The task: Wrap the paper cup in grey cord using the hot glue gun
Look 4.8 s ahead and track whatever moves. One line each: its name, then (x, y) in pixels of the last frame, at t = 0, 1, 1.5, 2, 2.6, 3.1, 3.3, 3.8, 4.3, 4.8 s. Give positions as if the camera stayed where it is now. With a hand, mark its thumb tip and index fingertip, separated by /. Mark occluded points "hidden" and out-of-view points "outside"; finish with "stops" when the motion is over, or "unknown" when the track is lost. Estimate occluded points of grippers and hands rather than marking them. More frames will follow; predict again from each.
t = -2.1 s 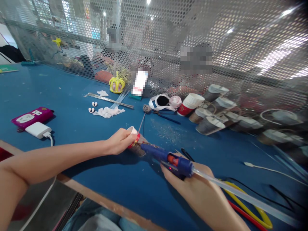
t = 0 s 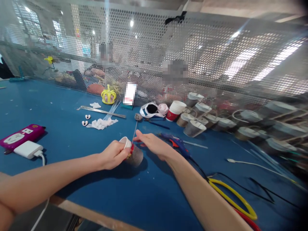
red and white paper cup wrapped in grey cord: (132, 153) (134, 155) (134, 156) (134, 155) (136, 152) (136, 152) (135, 154) (135, 159) (134, 160) (134, 163)
ball of grey cord: (138, 117) (138, 117) (138, 117) (138, 117) (138, 117) (138, 117) (138, 117) (135, 118) (136, 110) (134, 112)
left hand: (129, 148)/(121, 158) (130, 144)/(124, 156) (129, 147)/(119, 158) (128, 148)/(117, 159) (128, 155)/(125, 164) (134, 154)/(133, 159) (135, 159)/(132, 162) (136, 160)/(134, 165) (136, 160)/(129, 165) (137, 159)/(135, 167)
right hand: (136, 133)/(135, 143) (137, 134)/(138, 139) (134, 137)/(134, 142) (132, 138)/(134, 143) (140, 133)/(130, 146) (134, 160)/(132, 143) (137, 146)/(132, 141) (150, 92)/(142, 98) (139, 107)/(138, 112) (170, 130)/(169, 134)

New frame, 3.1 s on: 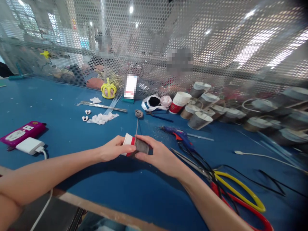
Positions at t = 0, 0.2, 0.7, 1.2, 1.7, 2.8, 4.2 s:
red and white paper cup wrapped in grey cord: (137, 146) (136, 148) (136, 153) (135, 154) (136, 157) (133, 152) (129, 144)
blue hot glue gun: (180, 135) (180, 135) (180, 135) (180, 135) (180, 135) (178, 135) (158, 151)
ball of grey cord: (139, 114) (139, 114) (136, 112) (136, 102) (135, 105) stops
left hand: (136, 148)/(135, 152) (136, 153)/(134, 156) (138, 154)/(135, 159) (137, 154)/(130, 159) (138, 152)/(137, 161) (133, 144)/(123, 152) (128, 136)/(130, 147)
right hand: (136, 154)/(134, 136) (138, 140)/(134, 135) (152, 82)/(143, 90) (140, 99)/(138, 105) (173, 123)/(172, 126) (177, 137)/(180, 137) (155, 154)/(155, 161)

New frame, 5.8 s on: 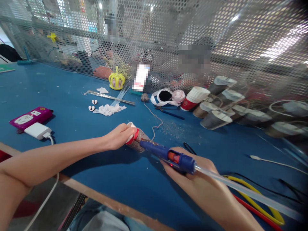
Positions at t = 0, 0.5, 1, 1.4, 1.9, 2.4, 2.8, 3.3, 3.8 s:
blue hot glue gun: (171, 157) (175, 152) (177, 150) (177, 150) (174, 155) (176, 151) (177, 145) (177, 149) (167, 159)
left hand: (137, 131)/(141, 142) (135, 132)/(132, 143) (136, 132)/(131, 143) (135, 132)/(129, 142) (137, 133)/(138, 144) (136, 132)/(134, 144) (136, 131)/(129, 142) (135, 132)/(130, 143) (137, 132)/(142, 142)
right hand: (165, 159)/(168, 166) (168, 154)/(170, 161) (171, 151)/(169, 161) (171, 158)/(165, 157) (166, 156)/(169, 164) (169, 153)/(170, 164) (170, 149)/(170, 160) (169, 151)/(170, 163) (165, 162)/(167, 171)

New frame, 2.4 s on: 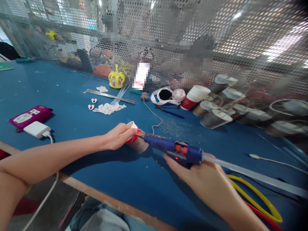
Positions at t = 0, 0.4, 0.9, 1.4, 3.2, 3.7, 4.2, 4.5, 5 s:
red and white paper cup wrapped in grey cord: (137, 139) (138, 139) (137, 139) (137, 136) (139, 135) (143, 149) (143, 152) (142, 151) (141, 149)
blue hot glue gun: (176, 150) (177, 144) (176, 148) (166, 158) (197, 137) stops
left hand: (136, 130)/(134, 143) (136, 130)/(128, 141) (135, 130)/(130, 142) (137, 131)/(141, 141) (135, 126)/(134, 140) (141, 137)/(128, 147) (141, 139)/(130, 147) (140, 137)/(131, 149) (139, 137)/(133, 147)
right hand: (168, 152)/(170, 162) (170, 148)/(170, 159) (169, 150)/(170, 161) (165, 161)/(166, 169) (164, 130)/(156, 145) (150, 135)/(142, 130) (151, 135)/(149, 138) (160, 130)/(157, 138) (165, 131)/(162, 140)

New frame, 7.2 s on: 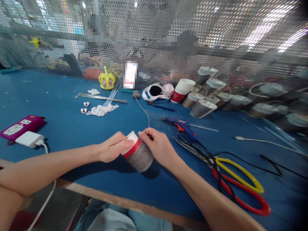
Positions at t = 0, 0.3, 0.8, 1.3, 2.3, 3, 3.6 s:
red and white paper cup wrapped in grey cord: (138, 153) (138, 152) (136, 133) (136, 137) (133, 134) (136, 137) (136, 148)
left hand: (134, 141)/(122, 153) (134, 139)/(122, 150) (131, 126)/(134, 138) (132, 130)/(133, 142) (129, 124)/(131, 133) (140, 141)/(132, 145) (140, 137)/(128, 146)
right hand: (139, 132)/(143, 142) (139, 130)/(143, 142) (137, 134)/(137, 126) (136, 139)/(136, 130) (136, 139)/(137, 127) (136, 143)/(133, 126) (140, 137)/(130, 119)

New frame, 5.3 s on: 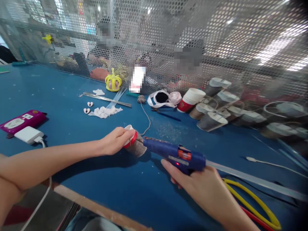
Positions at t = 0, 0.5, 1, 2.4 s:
blue hot glue gun: (179, 155) (172, 161) (170, 163) (169, 165)
left hand: (135, 131)/(132, 146) (135, 131)/(138, 146) (136, 131)/(139, 146) (135, 131)/(134, 145)
right hand: (165, 158)/(167, 166) (160, 165)/(165, 168) (161, 164)/(164, 170) (160, 166)/(162, 170)

